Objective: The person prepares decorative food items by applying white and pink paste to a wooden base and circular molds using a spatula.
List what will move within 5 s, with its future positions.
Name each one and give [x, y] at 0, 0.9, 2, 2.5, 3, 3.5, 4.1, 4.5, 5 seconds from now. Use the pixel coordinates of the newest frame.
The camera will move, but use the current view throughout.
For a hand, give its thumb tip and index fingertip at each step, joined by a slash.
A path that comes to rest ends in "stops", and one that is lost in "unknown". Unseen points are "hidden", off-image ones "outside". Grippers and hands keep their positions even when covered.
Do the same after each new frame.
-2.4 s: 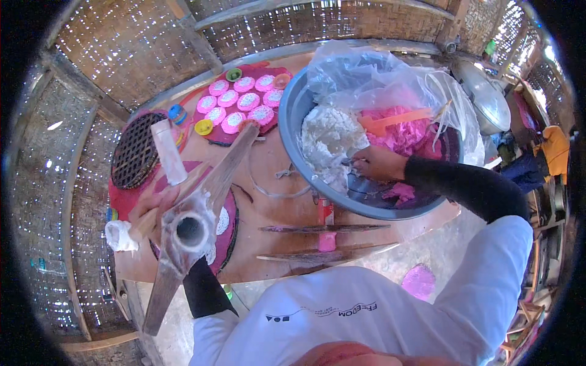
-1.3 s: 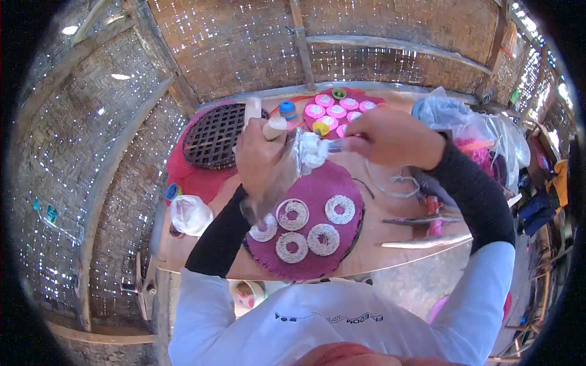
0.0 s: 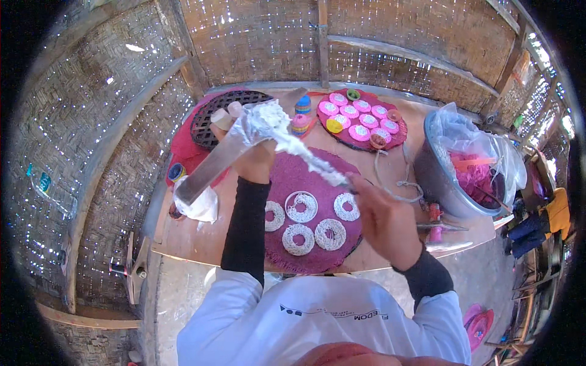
dark wooden press barrel with handles: [247, 135] [296, 176] [262, 143] [285, 144] [231, 123] [247, 155] [272, 188] [294, 205] [301, 176]
light wooden plunger with handles: [229, 116] [260, 120] [245, 116] [261, 114] [297, 140] [324, 195] [365, 171] [337, 175] [340, 161]
metal spatula with dark handle: [320, 167] [349, 178] [325, 171] [326, 186] hidden hidden hidden hidden hidden
left hand: [226, 127]/[256, 107] [290, 144]/[285, 140] [229, 129]/[254, 120] [250, 142]/[271, 121] [241, 136]/[243, 116] [262, 171]/[263, 152] [302, 200]/[291, 183] [310, 230]/[307, 210] [305, 201]/[310, 162]
right hand: [361, 202]/[354, 173] [363, 175]/[362, 191] [350, 198]/[351, 186] [352, 215]/[346, 210] [466, 175]/[471, 173] [364, 170]/[325, 176] [363, 176]/[369, 146] [328, 225]/[342, 150] [359, 192]/[347, 201]

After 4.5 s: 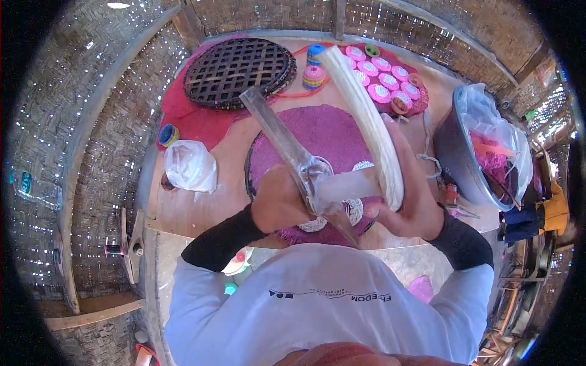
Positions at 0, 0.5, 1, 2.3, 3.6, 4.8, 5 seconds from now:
dark wooden press barrel with handles: [309, 178] [317, 141] [321, 141] [311, 123] [261, 130] [466, 170] [466, 179]
light wooden plunger with handles: [377, 156] [364, 127] [348, 123] [351, 108] [259, 92] [492, 188] [488, 196]
white ring mold: [316, 176] [316, 176] [316, 176] [316, 176] [331, 153] [332, 195] [332, 195]
left hand: [328, 209]/[324, 185] [321, 171]/[328, 126] [224, 74]/[273, 47] [332, 146]/[326, 117] [277, 142]/[277, 127] [377, 213]/[377, 198] [377, 205]/[373, 194]
right hand: [360, 217]/[386, 125] [387, 169]/[366, 172] [377, 144]/[363, 160] [374, 138]/[357, 137] [339, 176]/[324, 130] [472, 232]/[451, 193] [474, 241]/[453, 204]

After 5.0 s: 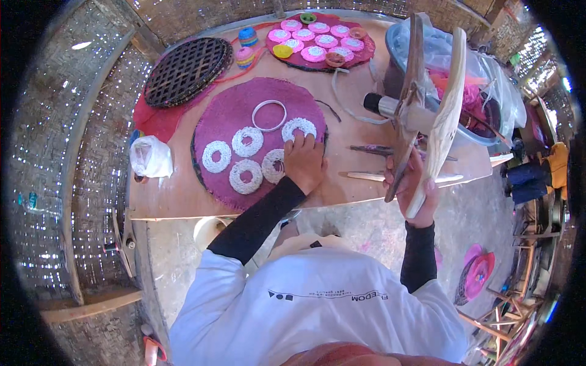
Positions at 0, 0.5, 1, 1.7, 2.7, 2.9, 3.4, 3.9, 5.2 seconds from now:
dark wooden press barrel with handles: [407, 108] [386, 109] [305, 112] [259, 135] [249, 135] [237, 142] [255, 115] [208, 138] [215, 142]
light wooden plunger with handles: [444, 124] [419, 118] [333, 101] [271, 110] [264, 120] [250, 127] [278, 95] [205, 108] [227, 120]
left hand: [325, 162]/[318, 150] [264, 203]/[266, 188] [200, 166]/[201, 150] [173, 94]/[189, 75] [178, 115]/[190, 109] [169, 118]/[179, 111] [227, 129]/[239, 96] [231, 132]/[218, 116] [251, 154]/[235, 124]
right hand: [435, 181]/[405, 143] [418, 181]/[391, 151] [357, 168]/[339, 145] [314, 111]/[310, 137] [293, 122]/[314, 140] [279, 129]/[302, 145] [306, 104]/[314, 125] [275, 174]/[276, 128] [279, 142]/[268, 131]

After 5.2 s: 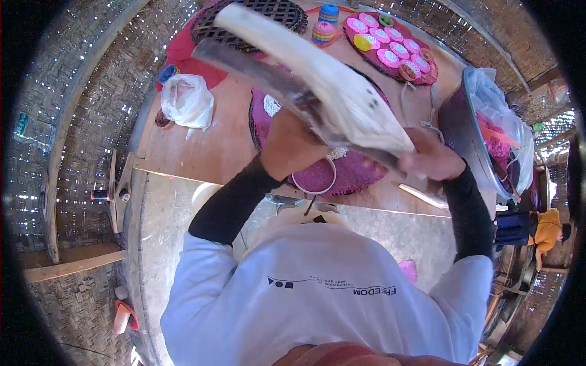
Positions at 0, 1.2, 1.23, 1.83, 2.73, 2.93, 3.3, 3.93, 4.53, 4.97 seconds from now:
dark wooden press barrel with handles: [309, 112] [320, 153] [319, 153] [309, 165] [263, 119] [262, 121] [266, 122] [344, 117] [372, 148] [377, 147]
light wooden plunger with handles: [343, 96] [341, 137] [339, 136] [326, 150] [266, 92] [262, 93] [278, 93] [430, 121] [506, 176] [487, 146]
white ring mold: [314, 174] [314, 174] [314, 174] [314, 174] [316, 172] [354, 149] [370, 165] stops
left hand: [339, 139]/[334, 101] [240, 98]/[247, 111] [238, 97]/[246, 111] [230, 112]/[236, 121] [294, 122]/[291, 102] [287, 125]/[284, 106] [299, 117]/[294, 99] [376, 117]/[382, 93] [387, 157]/[390, 144] [389, 154]/[393, 140]
right hand: [412, 149]/[374, 126] [370, 148]/[393, 178] [369, 148]/[393, 176] [355, 159]/[386, 183] [318, 196]/[314, 145] [348, 178]/[356, 123] [368, 168]/[389, 128] [451, 52]/[449, 40] [547, 191]/[551, 189] [527, 159]/[529, 165]

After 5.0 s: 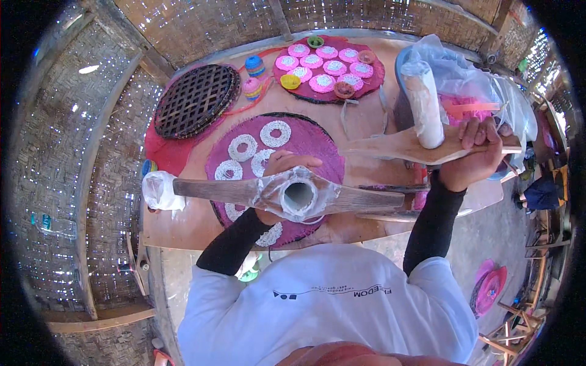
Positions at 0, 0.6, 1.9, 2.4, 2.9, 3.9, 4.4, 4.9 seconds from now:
dark wooden press barrel with handles: [298, 195] [296, 193] [218, 165] [216, 170] [220, 170] [209, 180] [218, 190] [209, 207]
light wooden plunger with handles: [428, 140] [402, 121] [286, 138] [287, 148] [294, 150] [267, 132] [267, 145] [257, 159]
metal spatula with dark handle: hidden hidden [470, 153] [470, 153] [470, 153] [451, 149] [467, 112] [433, 94]
left hand: [316, 196]/[312, 182] [318, 196]/[313, 173] [239, 164]/[227, 152] [237, 169]/[230, 161] [247, 170]/[231, 160] [226, 157]/[214, 144] [241, 168]/[227, 163] [234, 194]/[221, 191]
right hand: [493, 128]/[498, 134] [467, 112]/[461, 121] [361, 149]/[339, 134] [366, 151]/[340, 138] [369, 160]/[352, 143] [444, 135]/[448, 130] [481, 122]/[478, 115] [444, 96]/[434, 92]

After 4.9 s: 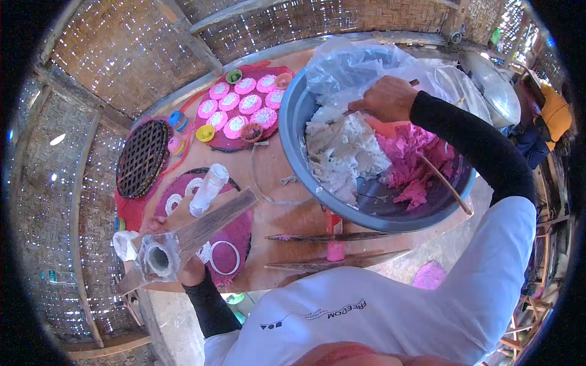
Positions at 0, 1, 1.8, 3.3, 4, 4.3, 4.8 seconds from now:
dark wooden press barrel with handles: [162, 256] [214, 164] [156, 171] [111, 212] [169, 250] [189, 259] [210, 257]
light wooden plunger with handles: [195, 209] [188, 136] [137, 159] [180, 235] [205, 232] [179, 252] [206, 247]
metal spatula with dark handle: [352, 112] [337, 168] [182, 177] hidden hidden hidden hidden
left hand: [180, 243]/[170, 242] [236, 163]/[219, 138] [177, 162]/[161, 145] [119, 216]/[115, 200] [188, 252]/[171, 241] [197, 262]/[188, 254] [223, 273]/[213, 254]
right hand: [369, 110]/[355, 108] [404, 195]/[381, 166] [257, 246]/[246, 223] [291, 163]/[287, 143] [197, 258]/[209, 189] [192, 287]/[177, 219] [225, 297]/[223, 251]

